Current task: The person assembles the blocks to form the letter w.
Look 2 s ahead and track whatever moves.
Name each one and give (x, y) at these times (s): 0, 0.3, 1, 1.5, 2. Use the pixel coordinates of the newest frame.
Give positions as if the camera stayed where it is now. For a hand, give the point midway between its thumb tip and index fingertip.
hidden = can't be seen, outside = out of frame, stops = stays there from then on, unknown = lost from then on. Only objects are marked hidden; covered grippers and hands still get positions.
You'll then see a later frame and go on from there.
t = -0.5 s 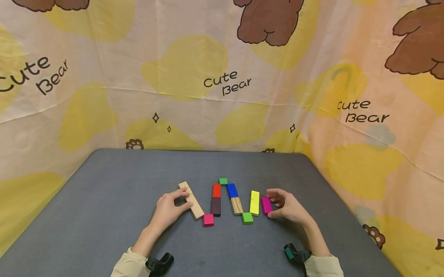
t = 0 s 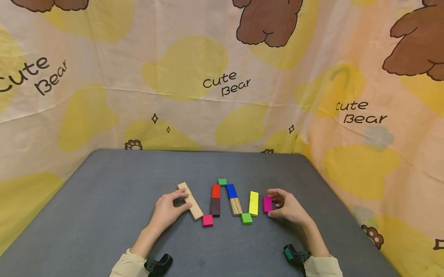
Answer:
magenta rectangular block: (268, 205) (267, 197) (260, 184) (257, 185) (255, 185)
right hand: (265, 203) (266, 195) (258, 181) (255, 183) (254, 182)

